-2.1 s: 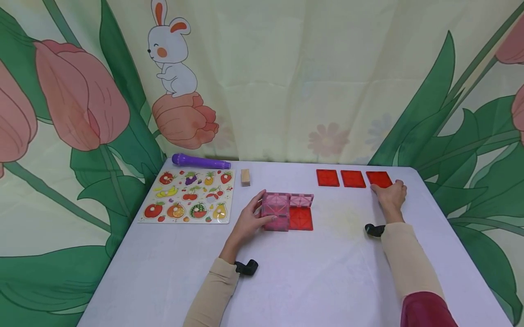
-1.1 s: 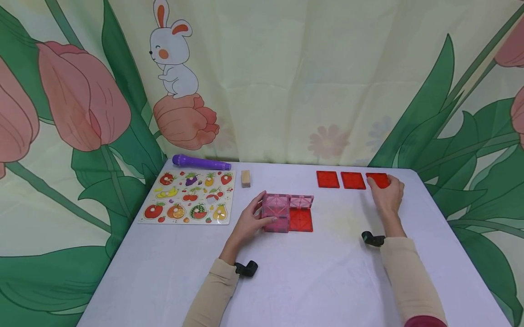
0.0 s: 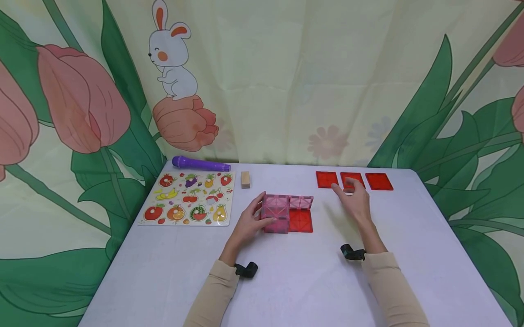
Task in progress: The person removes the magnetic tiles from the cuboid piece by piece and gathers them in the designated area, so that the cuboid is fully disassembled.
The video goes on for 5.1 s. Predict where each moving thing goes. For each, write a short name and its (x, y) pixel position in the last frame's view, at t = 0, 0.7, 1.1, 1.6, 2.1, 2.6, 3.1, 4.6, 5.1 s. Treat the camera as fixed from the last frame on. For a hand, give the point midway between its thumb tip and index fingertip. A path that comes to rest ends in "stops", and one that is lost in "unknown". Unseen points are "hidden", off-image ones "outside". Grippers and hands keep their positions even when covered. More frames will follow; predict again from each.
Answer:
pink square magnetic tile: (301, 202) (301, 202) (301, 202) (301, 202) (301, 202) (301, 201) (301, 200) (318, 194) (327, 196)
right hand: (343, 182) (315, 192) (308, 198) (308, 205) (308, 205) (308, 205) (310, 202) (326, 199) (339, 197)

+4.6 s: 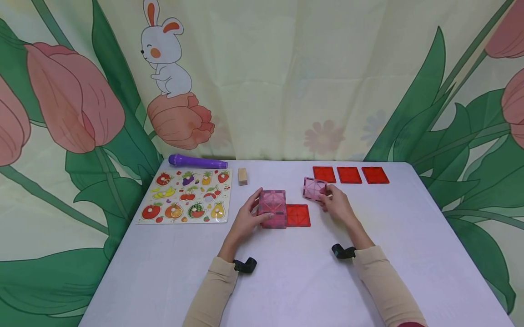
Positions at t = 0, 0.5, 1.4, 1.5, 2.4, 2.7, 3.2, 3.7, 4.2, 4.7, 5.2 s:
pink square magnetic tile: (315, 189) (324, 191) (329, 193) stops
right hand: (323, 194) (336, 191) (340, 194) (340, 195) (339, 196) (340, 195) (334, 194) (322, 195) (312, 204) (303, 212) (301, 214)

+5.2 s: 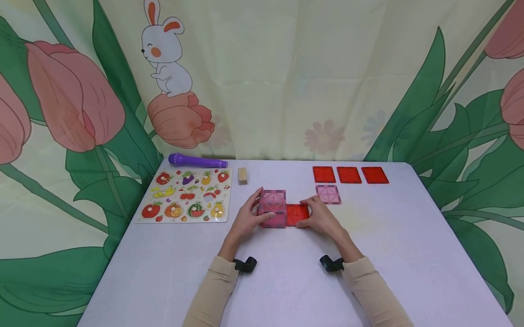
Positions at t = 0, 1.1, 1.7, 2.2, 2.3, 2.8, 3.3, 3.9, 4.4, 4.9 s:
red square magnetic tile: (298, 215) (306, 217) (321, 210) (345, 197) (348, 197) (356, 193) stops
right hand: (301, 214) (314, 214) (332, 207) (356, 195) (360, 194) (369, 192) (371, 193) (369, 199) stops

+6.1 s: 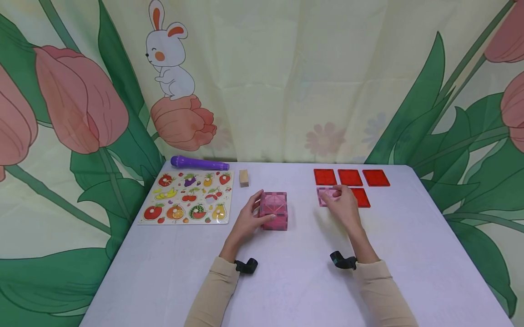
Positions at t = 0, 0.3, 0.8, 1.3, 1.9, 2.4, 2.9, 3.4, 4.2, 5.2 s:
pink square magnetic tile: (274, 203) (274, 203) (274, 203) (274, 203) (274, 203) (274, 201) (275, 200) (273, 198) (281, 193) (314, 189)
right hand: (332, 191) (319, 192) (300, 195) (287, 200) (284, 199) (283, 197) (283, 196) (282, 195) (289, 193) (323, 190)

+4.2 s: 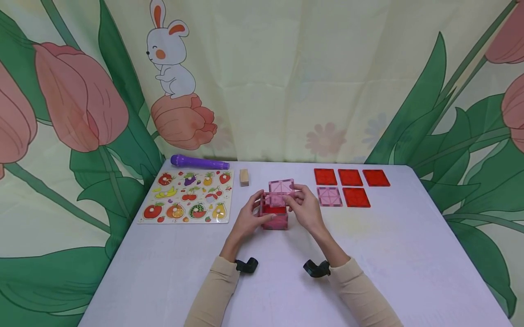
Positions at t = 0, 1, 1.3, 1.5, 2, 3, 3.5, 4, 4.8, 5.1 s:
pink square magnetic tile: (282, 193) (314, 189) (325, 187) (332, 188) (353, 191) (380, 193) (386, 196) stops
right hand: (290, 192) (324, 190) (336, 189) (345, 190) (365, 191) (394, 194) (401, 196) (403, 199) (395, 202) (394, 203)

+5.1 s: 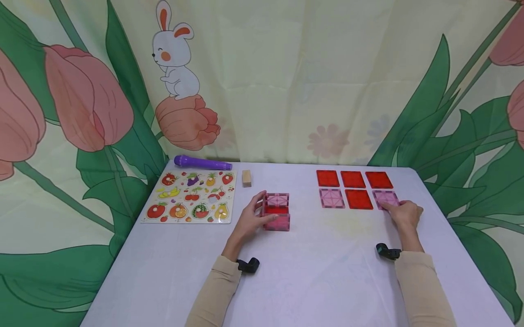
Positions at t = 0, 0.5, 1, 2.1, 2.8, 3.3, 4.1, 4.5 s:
right hand: (398, 205) (398, 199) (380, 189) (328, 189) (296, 206) (285, 218) (285, 226) (284, 232)

